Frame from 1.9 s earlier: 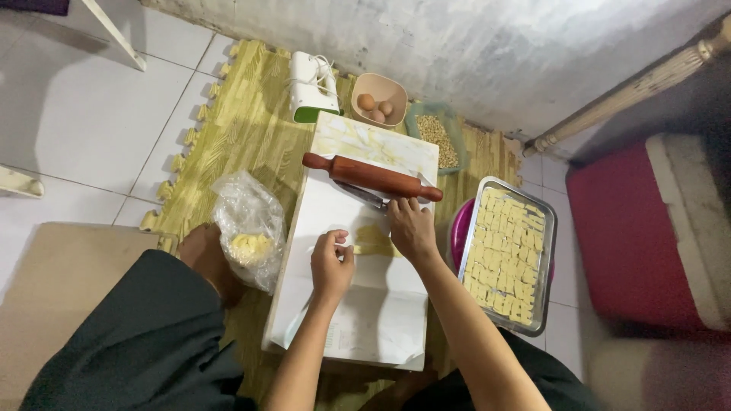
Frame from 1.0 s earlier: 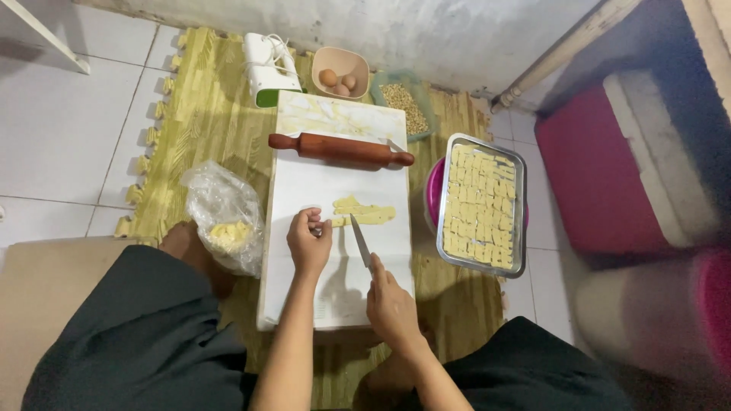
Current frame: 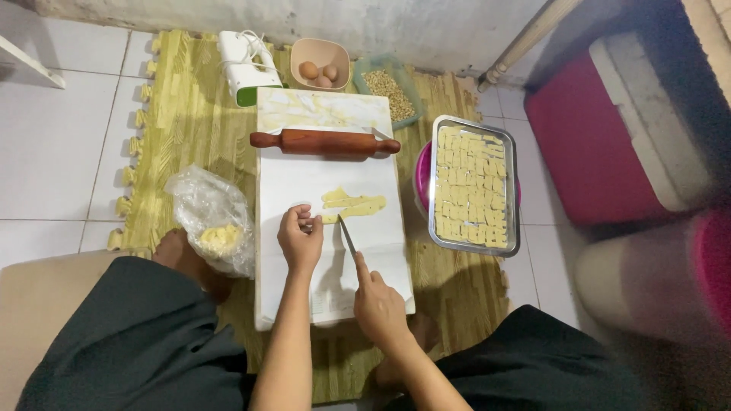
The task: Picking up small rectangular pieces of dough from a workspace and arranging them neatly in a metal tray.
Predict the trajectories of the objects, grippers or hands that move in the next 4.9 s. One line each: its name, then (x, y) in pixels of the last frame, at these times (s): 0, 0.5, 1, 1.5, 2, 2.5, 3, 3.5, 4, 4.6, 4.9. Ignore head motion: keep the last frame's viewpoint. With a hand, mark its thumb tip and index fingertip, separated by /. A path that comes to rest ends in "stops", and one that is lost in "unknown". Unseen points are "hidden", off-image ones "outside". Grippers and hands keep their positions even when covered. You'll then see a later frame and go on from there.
kitchen knife with white handle: (356, 260) (375, 259) (373, 254) (374, 269) (351, 258) stops
small rectangular dough piece: (330, 219) (327, 219) (327, 219) (326, 218) (336, 225) (374, 237) (396, 233) (503, 159) (499, 155) (495, 150) (495, 149)
left hand: (317, 221)/(310, 210) (317, 220)/(310, 210) (317, 219)/(309, 211) (316, 218)/(308, 209) (327, 201)/(330, 191) (368, 210)/(372, 198) (389, 226)/(386, 213) (306, 225)/(300, 216) (299, 231)/(297, 221) stops
right hand: (364, 289)/(361, 253) (379, 288)/(382, 256) (378, 275)/(376, 247) (380, 295)/(377, 263) (359, 281)/(348, 259) (385, 240)/(374, 234) (402, 234)/(405, 231) (500, 165)/(500, 164) (503, 163)/(501, 160) (499, 156)/(496, 151) (498, 155)/(496, 150)

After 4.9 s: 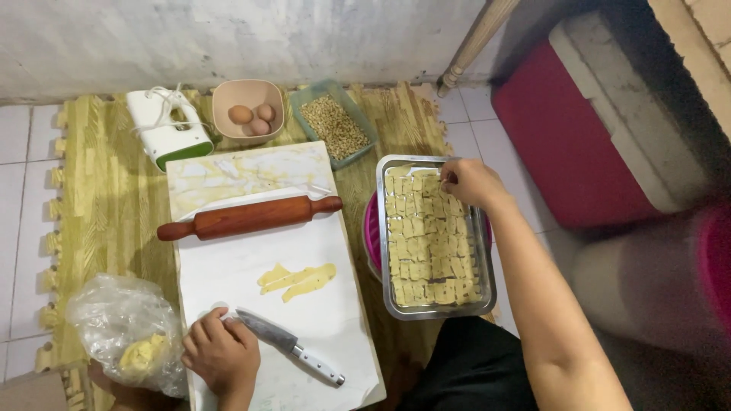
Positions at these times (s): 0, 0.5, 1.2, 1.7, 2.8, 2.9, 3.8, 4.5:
small rectangular dough piece: (444, 185) (446, 181) (446, 215) (446, 215) (446, 215) (446, 215) hidden hidden
small rectangular dough piece: (295, 291) (295, 291) (286, 293) (279, 295) (280, 291) (280, 291) (427, 193) (458, 185)
right hand: (449, 191)/(447, 185) (448, 183)/(447, 169) (287, 296)/(282, 300) (278, 302)/(278, 307) (289, 296)/(288, 299) (289, 294)/(288, 297) (426, 196)/(423, 191) (461, 190)/(458, 187)

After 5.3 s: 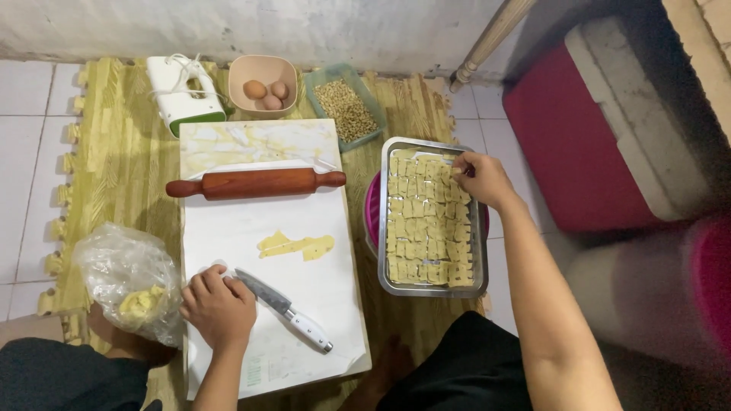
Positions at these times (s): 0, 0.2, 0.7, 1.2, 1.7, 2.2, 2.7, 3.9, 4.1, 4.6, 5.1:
small rectangular dough piece: (315, 250) (315, 250) (315, 250) (315, 250) (315, 250) (309, 253) (307, 249) (469, 174) (474, 175) (469, 169) (466, 168)
right hand: (460, 179)/(458, 173) (459, 183)/(456, 177) (458, 181)/(454, 169) (458, 176)/(458, 159) (328, 236)/(319, 234) (304, 257)/(305, 262) (315, 251)/(304, 252) (472, 180)/(472, 177) (484, 182)/(480, 180) (474, 169)/(473, 166) (472, 171)/(467, 162)

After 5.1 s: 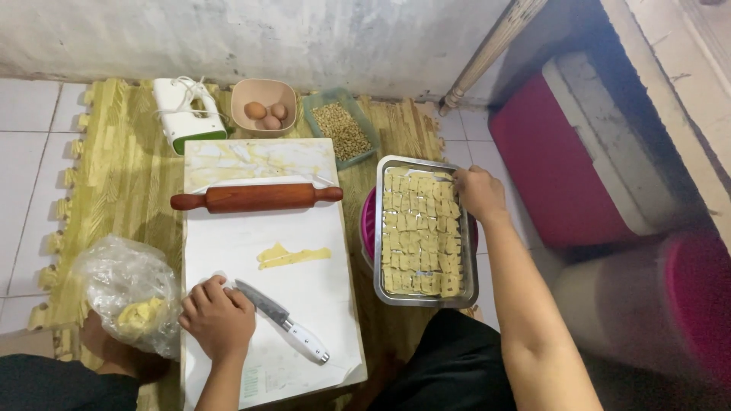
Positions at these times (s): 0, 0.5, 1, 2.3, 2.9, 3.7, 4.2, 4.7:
kitchen knife with white handle: (283, 321) (283, 321) (283, 321) (293, 315) (279, 319) (294, 311) (298, 333) (280, 332)
left hand: (226, 293)/(223, 282) (226, 293)/(222, 281) (223, 290)/(220, 281) (223, 289)/(222, 281) (223, 288)/(223, 280) (225, 288)/(224, 281) (224, 288)/(222, 281) (212, 289)/(212, 276)
right hand: (463, 187)/(458, 179) (461, 192)/(458, 176) (314, 242)/(305, 228) (293, 324)/(293, 290) (281, 327)/(279, 293) (295, 318)/(295, 286) (300, 344)/(296, 308) (288, 342)/(272, 315)

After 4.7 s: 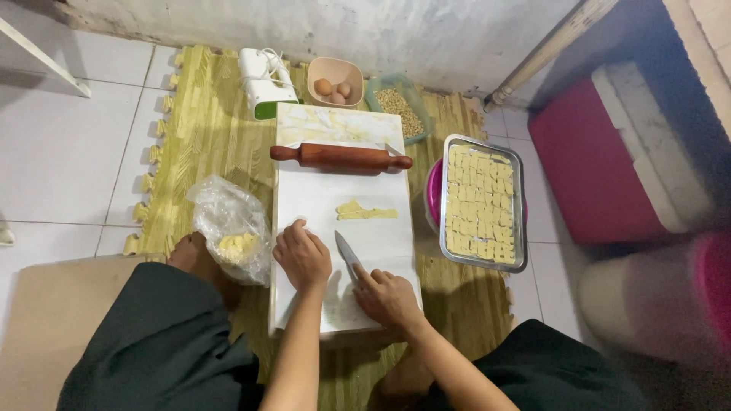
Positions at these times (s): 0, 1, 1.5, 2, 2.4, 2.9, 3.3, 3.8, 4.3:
right hand: (363, 287)/(353, 261) (400, 216)/(400, 218) (387, 212)/(388, 215) (390, 207)/(380, 204) (390, 224)/(379, 208) (382, 228)/(375, 204) (384, 223)/(386, 213) (377, 216)/(381, 214) (383, 208)/(384, 201)

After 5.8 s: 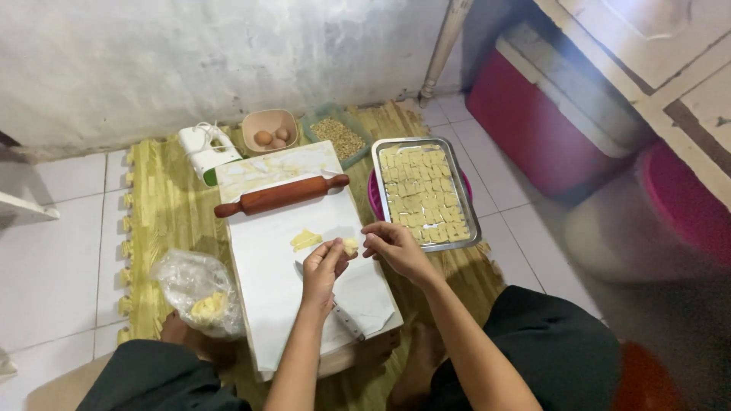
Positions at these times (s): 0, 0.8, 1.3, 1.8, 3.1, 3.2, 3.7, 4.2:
small rectangular dough piece: (349, 245) (357, 247) (397, 197) (393, 149) (384, 149) stops
left hand: (340, 241)/(345, 241) (350, 246)/(350, 240) (285, 257)/(282, 253) (281, 265)/(277, 258) (276, 264)/(273, 256) stops
right hand: (368, 238)/(363, 233) (363, 245)/(363, 244) (396, 198)/(397, 199) (392, 148)/(393, 150) (380, 147)/(384, 141) (352, 170)/(353, 169) (312, 240)/(314, 238) (315, 241)/(316, 239)

